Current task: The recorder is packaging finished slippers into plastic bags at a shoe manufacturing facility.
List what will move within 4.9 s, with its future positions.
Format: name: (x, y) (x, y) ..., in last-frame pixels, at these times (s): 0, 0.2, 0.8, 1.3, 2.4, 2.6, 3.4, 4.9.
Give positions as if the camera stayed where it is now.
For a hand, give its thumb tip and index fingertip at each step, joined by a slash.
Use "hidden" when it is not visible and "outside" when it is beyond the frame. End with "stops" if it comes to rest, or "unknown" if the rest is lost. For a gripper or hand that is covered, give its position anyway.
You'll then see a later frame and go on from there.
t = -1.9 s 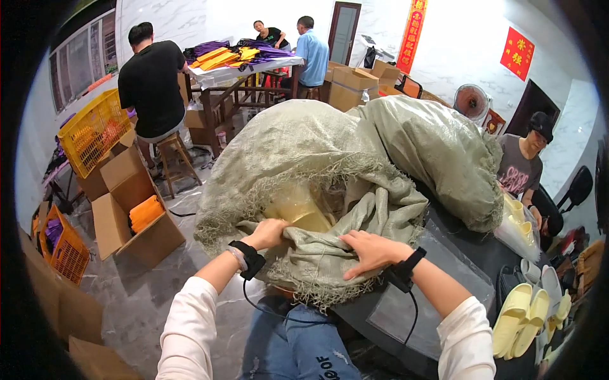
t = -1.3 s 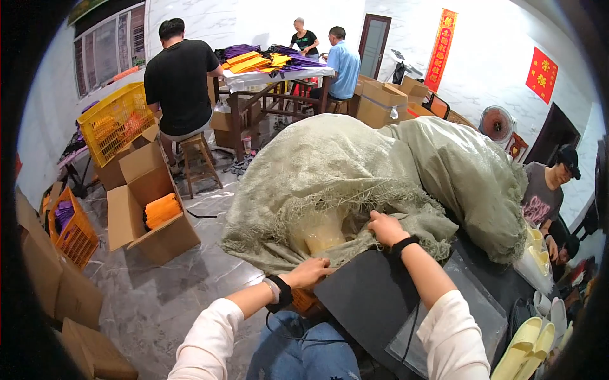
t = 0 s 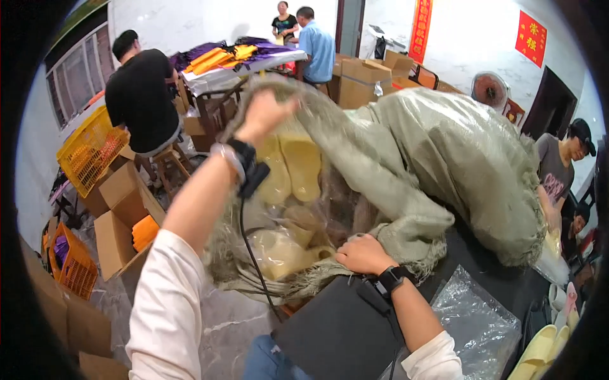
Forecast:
open green woven sack: (319, 190) (334, 192) (342, 196) (292, 174) (375, 186) (322, 177) (347, 311) (288, 275)
pair of white slippers in clear bag: hidden hidden (346, 212) hidden hidden (273, 192) (296, 181) (412, 213)
pair of black slippers: hidden hidden hidden hidden hidden hidden (359, 330) (473, 303)
clear plastic bag: hidden hidden hidden hidden hidden hidden (343, 337) (469, 307)
left hand: (297, 101)/(281, 93) (316, 110)/(298, 123) (340, 189)/(322, 187) (305, 188)/(312, 188) (317, 180)/(328, 161) (261, 166)/(275, 145) (75, 219)/(124, 130) (388, 325)/(400, 285)
right hand: (342, 255)/(346, 260) (336, 255)/(343, 261) (337, 257)/(341, 261) (285, 250)/(290, 246) (300, 242)/(307, 235) (297, 241)/(302, 237) (396, 262)/(397, 235) outside

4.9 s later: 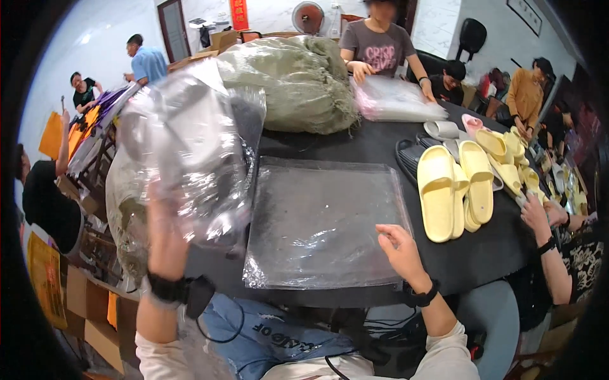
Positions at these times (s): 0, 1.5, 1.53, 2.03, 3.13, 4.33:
pair of white slippers in clear bag: (181, 142) (178, 184) stops
pair of black slippers: (233, 161) (219, 188) (219, 188) (224, 171) (294, 214) (328, 221)
clear plastic bag: (238, 166) (220, 184) (220, 184) (227, 171) (294, 214) (330, 217)
left hand: (162, 194)/(171, 177) (254, 240)/(231, 214) (255, 240)/(232, 213) (221, 202)/(216, 202) (295, 270)/(275, 245) (296, 271)/(263, 249)
right hand: (384, 238)/(381, 228) (360, 298)/(351, 283) (357, 300)/(348, 285) (349, 293)/(348, 276) (381, 273)/(373, 268) (408, 166)/(394, 175)

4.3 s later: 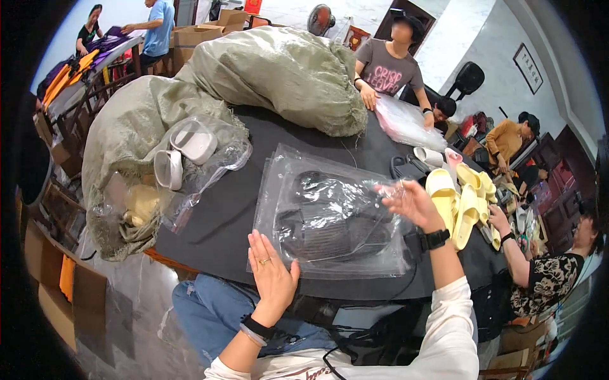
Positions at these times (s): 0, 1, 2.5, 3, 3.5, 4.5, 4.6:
pair of black slippers: (333, 217) (329, 213) (459, 217) (298, 231) (367, 216) (312, 197) (311, 197)
left hand: (291, 262)/(263, 236) (298, 245)/(277, 217) (311, 253)/(277, 224) (292, 253)/(270, 228) (300, 250)/(273, 224) (303, 248)/(278, 224) (302, 247)/(278, 222)
right hand: (407, 180)/(395, 186) (420, 248)/(411, 235) (465, 217)/(473, 216) (320, 214)/(316, 220) (379, 218)/(370, 223) (315, 194)/(327, 192) (315, 189)/(327, 187)

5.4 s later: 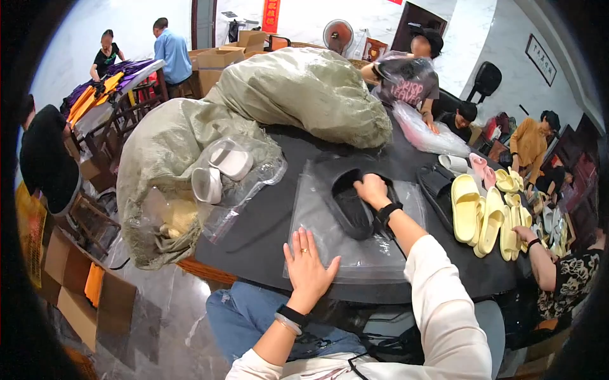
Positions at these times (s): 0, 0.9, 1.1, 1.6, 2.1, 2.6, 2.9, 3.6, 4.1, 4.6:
pair of black slippers: (362, 201) (371, 212) (371, 212) (371, 212) (367, 211) (330, 226) (362, 204) (471, 179) (458, 176) (458, 176)
left hand: (338, 258)/(308, 233) (341, 259)/(307, 233) (341, 260)/(307, 236) (342, 259)/(308, 235) (342, 259)/(306, 233) (334, 267)/(305, 249) (339, 262)/(302, 235) (328, 262)/(295, 233) (323, 260)/(292, 232) (343, 260)/(306, 235)
right hand: (357, 185)/(365, 186) (323, 159)/(324, 152) (312, 167)/(313, 164) (318, 161)/(317, 161) (370, 214)/(387, 206) (334, 219)/(342, 215) (361, 190)/(370, 189) (471, 170)/(476, 170) (397, 180)/(392, 173) (358, 212)/(346, 208)

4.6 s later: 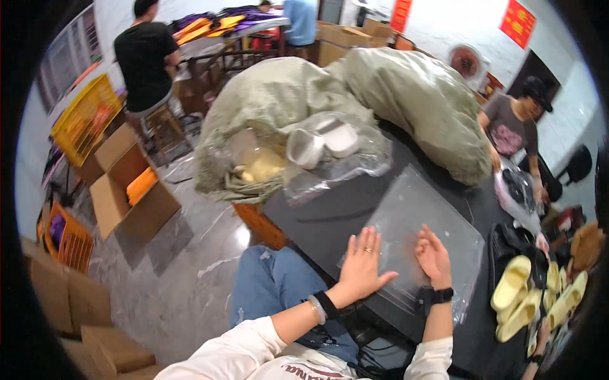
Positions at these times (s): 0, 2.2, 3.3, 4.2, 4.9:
pair of white slippers in clear bag: (324, 142) (390, 233) (429, 241) (409, 211) (422, 236)
left hand: (398, 273)/(379, 235) (326, 231)/(321, 218) (376, 246)/(373, 219) (401, 241)/(390, 213) (392, 243)/(386, 217)
right hand: (431, 237)/(423, 228) (440, 232)/(424, 223) (507, 260)/(505, 251) (440, 192)/(429, 189) (479, 253)/(474, 249)

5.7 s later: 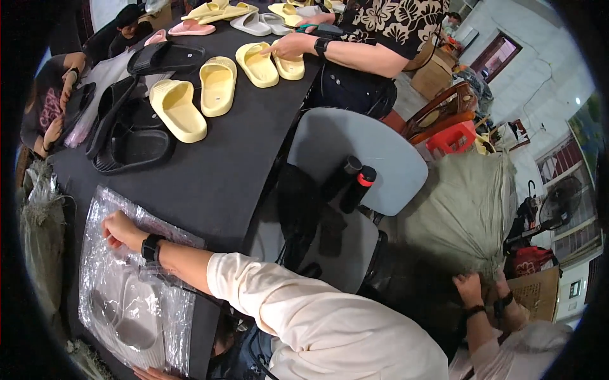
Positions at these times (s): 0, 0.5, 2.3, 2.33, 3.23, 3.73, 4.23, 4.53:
left hand: (157, 369)/(138, 366) (151, 368)/(133, 366) (139, 331)/(124, 340) (138, 332)/(124, 341) (140, 336)/(127, 343) (141, 336)/(127, 342) outside outside
right hand: (105, 224)/(103, 230) (103, 223)/(101, 228) outside outside unknown

